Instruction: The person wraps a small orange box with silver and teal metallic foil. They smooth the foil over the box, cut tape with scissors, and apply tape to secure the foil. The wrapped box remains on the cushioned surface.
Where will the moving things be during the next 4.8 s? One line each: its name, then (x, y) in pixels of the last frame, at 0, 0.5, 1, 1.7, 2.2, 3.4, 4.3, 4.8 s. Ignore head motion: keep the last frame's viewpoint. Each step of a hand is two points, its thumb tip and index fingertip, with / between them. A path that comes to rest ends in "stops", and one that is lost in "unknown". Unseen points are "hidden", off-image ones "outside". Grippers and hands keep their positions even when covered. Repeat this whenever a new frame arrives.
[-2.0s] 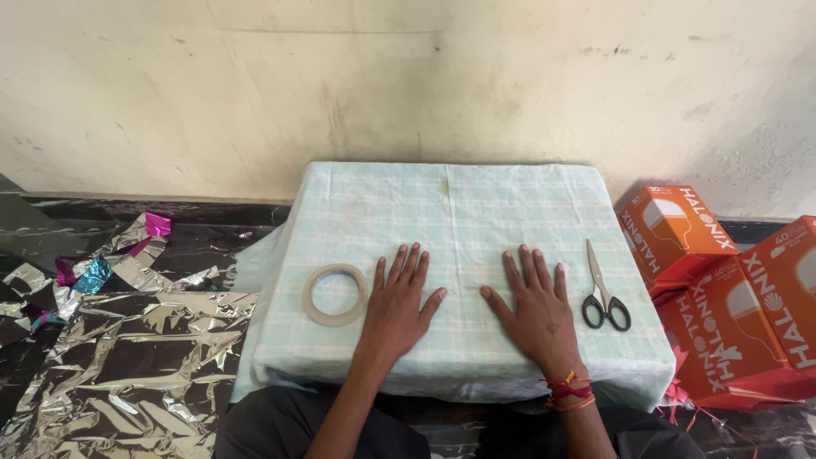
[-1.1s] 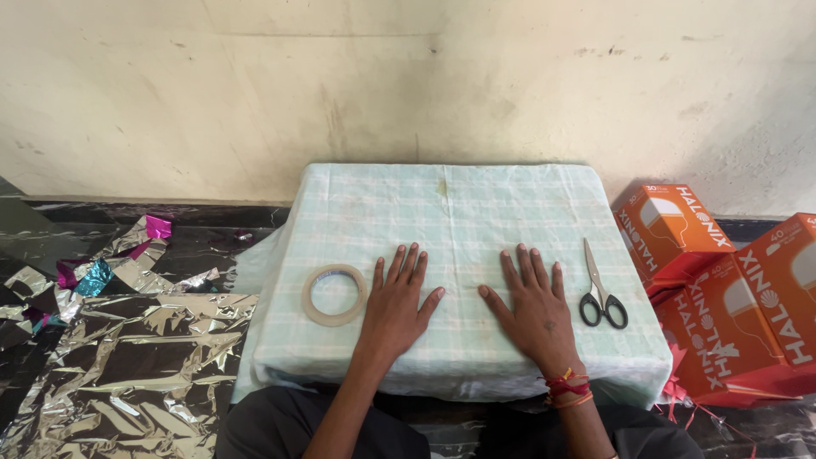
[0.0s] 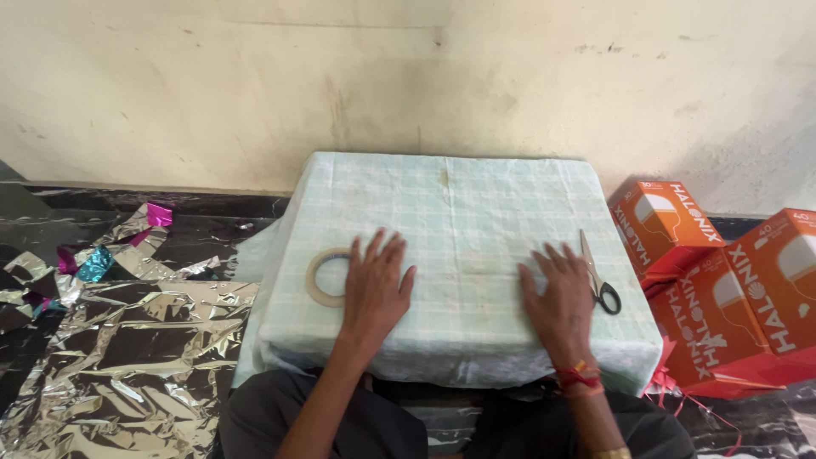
roll of clear tape: (331, 277) (357, 280) (508, 321) (656, 342) hidden hidden hidden hidden
black-handled scissors: (595, 278) (602, 283) (520, 299) (708, 350) hidden hidden hidden hidden
left hand: (414, 267)/(400, 241) (387, 291)/(360, 249) (534, 365)/(500, 268) (563, 391)/(552, 291) (432, 326)/(419, 295) (354, 228)/(330, 196) (350, 198)/(317, 169) (203, 298)/(213, 293)
right hand: (520, 270)/(534, 254) (583, 296)/(609, 282) (556, 314)/(522, 298) (688, 373)/(692, 345) (739, 410)/(756, 399) (545, 231)/(572, 200) (546, 200)/(577, 178) (519, 271)/(528, 251)

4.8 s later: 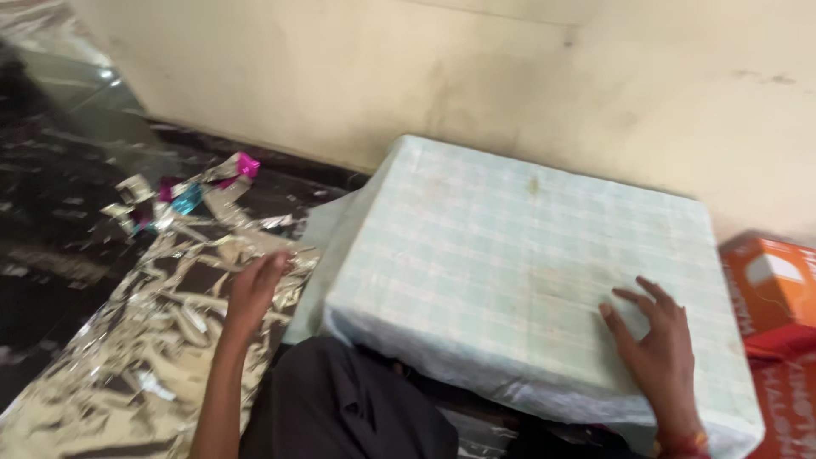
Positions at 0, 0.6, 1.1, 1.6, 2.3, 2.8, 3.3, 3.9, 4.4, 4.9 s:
silver and teal foil sheet: (159, 354) (159, 354) (122, 401) (184, 364) (286, 373) (460, 246) (511, 278) (503, 282) (548, 289) (568, 305)
left hand: (279, 260)/(287, 256) (230, 431)/(182, 417) (210, 430)/(208, 425) (156, 334)/(163, 331) (321, 320)/(316, 309) (514, 337)/(526, 334) (483, 353)/(478, 330) (405, 269)/(396, 232) (400, 286)/(378, 244) (406, 295)/(378, 245)
right hand: (603, 309)/(618, 289) (504, 293)/(519, 278) (506, 295)/(521, 282) (497, 294)/(502, 283) (396, 281)/(387, 266) (652, 315)/(663, 327) (648, 407)/(644, 374) (641, 299)/(672, 298) (809, 404)/(809, 399) outside

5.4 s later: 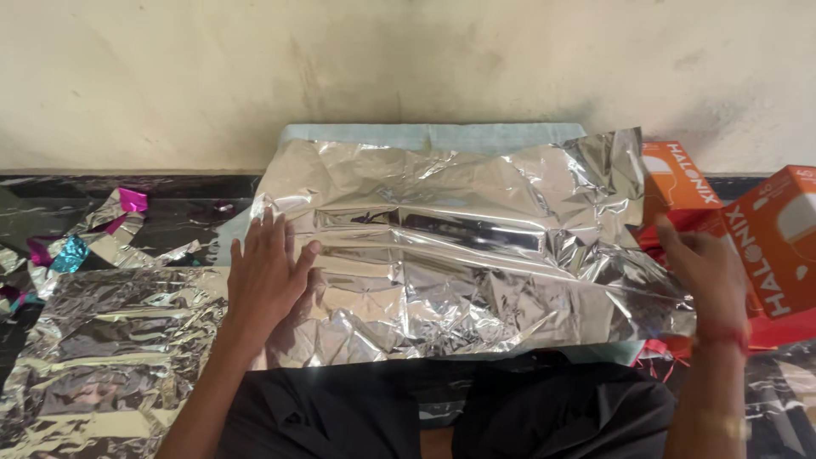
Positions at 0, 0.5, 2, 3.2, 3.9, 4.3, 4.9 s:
silver and teal foil sheet: (459, 249) (455, 245) (449, 238) (450, 183) (440, 236) stops
left hand: (317, 248)/(279, 217) (321, 258)/(279, 213) (240, 324)/(250, 302) (224, 197)/(232, 193) (193, 314)/(234, 287) (331, 214)/(308, 178) (307, 195)/(270, 166)
right hand: (661, 223)/(674, 253) (635, 191)/(642, 197) (661, 319)/(657, 293) (687, 186)/(680, 188) (692, 322)/(638, 282) (524, 197)/(517, 183) (545, 162)/(576, 150)

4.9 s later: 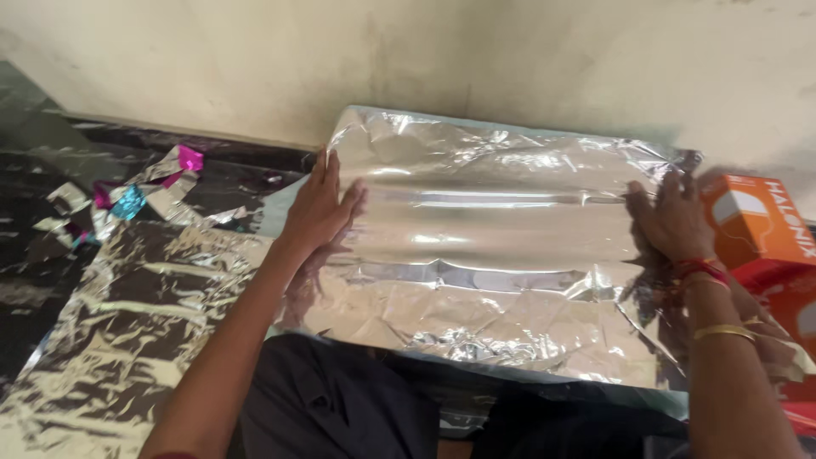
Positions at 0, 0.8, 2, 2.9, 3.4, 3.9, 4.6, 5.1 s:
left hand: (367, 183)/(334, 146) (320, 149)/(320, 150) (338, 156)/(326, 151) (305, 138)/(316, 142) (313, 147)/(330, 148) (288, 155)/(294, 147) (263, 126)/(266, 123) (351, 157)/(350, 147)
right hand: (630, 188)/(667, 180) (652, 192)/(675, 192) (658, 184)/(678, 190) (661, 189)/(670, 202) (662, 187)/(662, 205) (653, 185)/(658, 200) (660, 185)/(647, 211) (662, 181)/(647, 201)

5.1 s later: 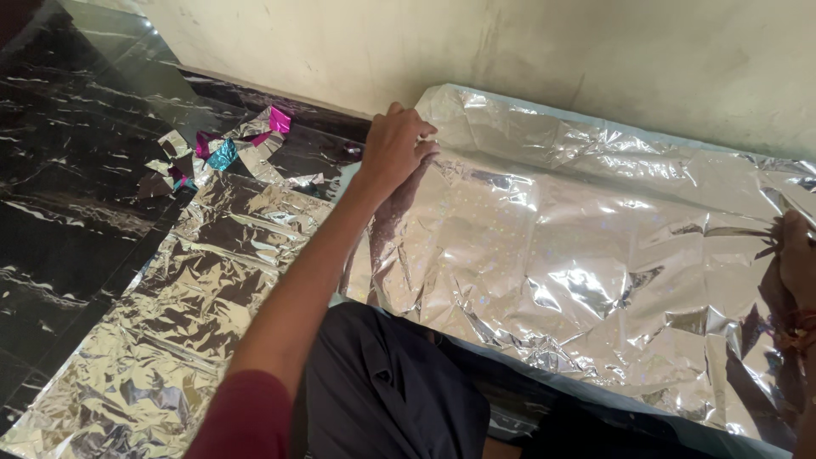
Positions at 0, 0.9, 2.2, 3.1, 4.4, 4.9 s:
silver and teal foil sheet: (574, 255) (567, 240) stops
left hand: (432, 147)/(433, 136) (392, 105)/(392, 100) outside (684, 415)/(702, 382) (599, 237)/(597, 195) (520, 266)/(504, 210)

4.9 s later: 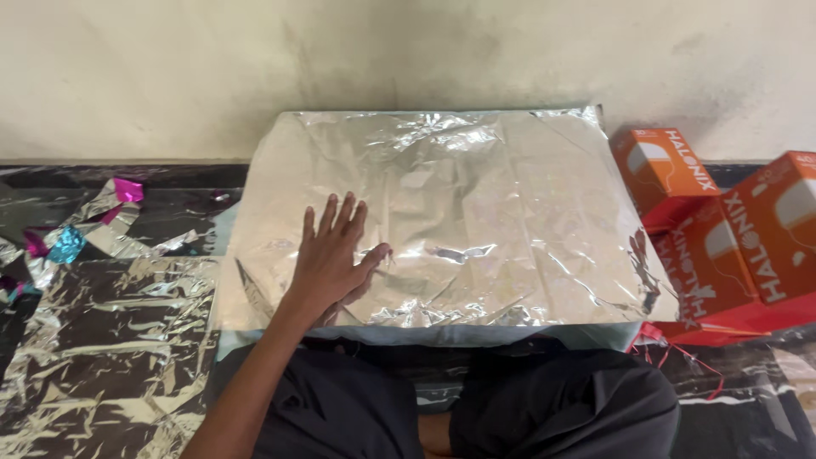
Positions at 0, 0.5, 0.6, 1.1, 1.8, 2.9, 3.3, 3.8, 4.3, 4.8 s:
silver and teal foil sheet: (440, 219) (440, 219) (440, 219) (440, 219) (440, 219) (440, 219) (440, 219) (440, 219) (449, 234) (448, 236)
orange Halonix 40W bulb box: hidden (728, 168) (682, 160) (466, 154) (435, 166) (452, 166) (455, 160) (454, 161) (456, 177) (456, 177)
left hand: (385, 250)/(359, 205) (382, 250)/(353, 205) (381, 248)/(353, 204) (382, 227)/(372, 192) (382, 189)/(398, 177) (431, 240)/(400, 180) (428, 234)/(397, 176) (400, 212)/(393, 178) (269, 257)/(206, 249) (232, 269)/(237, 279)

